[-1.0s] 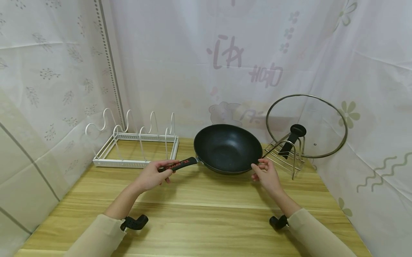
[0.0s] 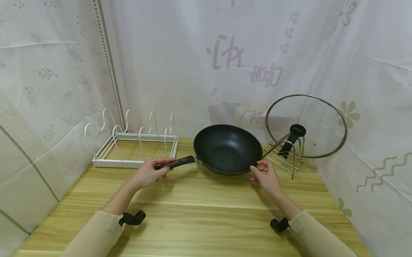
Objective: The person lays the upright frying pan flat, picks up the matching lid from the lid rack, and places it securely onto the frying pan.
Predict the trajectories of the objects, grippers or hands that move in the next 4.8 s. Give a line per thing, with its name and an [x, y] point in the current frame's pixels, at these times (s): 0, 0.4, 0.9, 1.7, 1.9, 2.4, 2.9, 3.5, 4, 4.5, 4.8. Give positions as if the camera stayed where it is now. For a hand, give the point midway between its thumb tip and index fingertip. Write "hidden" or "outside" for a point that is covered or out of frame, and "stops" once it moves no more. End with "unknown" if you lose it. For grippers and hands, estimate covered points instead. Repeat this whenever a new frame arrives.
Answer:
glass pan lid with black handle: [306, 126] [306, 126] [306, 126] [306, 126] [306, 126] [306, 126] [306, 126] [306, 126] [306, 126] [311, 124] [315, 121]
right hand: [250, 165] [250, 165] [257, 162] [287, 140] [293, 137] [296, 136] [291, 136] [284, 134] [284, 134] [289, 133] [292, 130]

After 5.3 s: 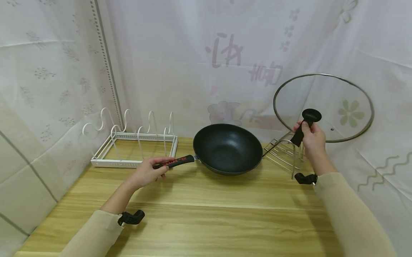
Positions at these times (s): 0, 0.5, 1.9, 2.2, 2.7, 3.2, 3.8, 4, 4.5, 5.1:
glass pan lid with black handle: [323, 109] [330, 99] [301, 103] [289, 104] [275, 107] [263, 111] [256, 115] [254, 117] [252, 121] [244, 126]
right hand: [297, 122] [301, 115] [285, 123] [277, 125] [266, 128] [257, 129] [250, 128] [249, 128] [244, 127] [238, 127]

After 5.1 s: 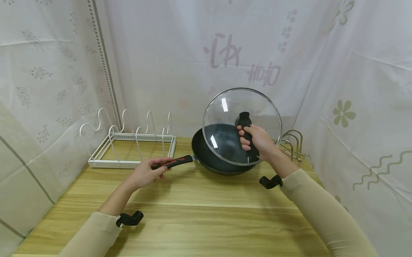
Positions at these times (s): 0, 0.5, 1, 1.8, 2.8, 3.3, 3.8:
glass pan lid with black handle: [243, 126] [236, 132] [231, 137] [230, 141] [229, 146] [226, 146] [225, 147]
right hand: [236, 127] [230, 130] [226, 132] [225, 132] [223, 135] stops

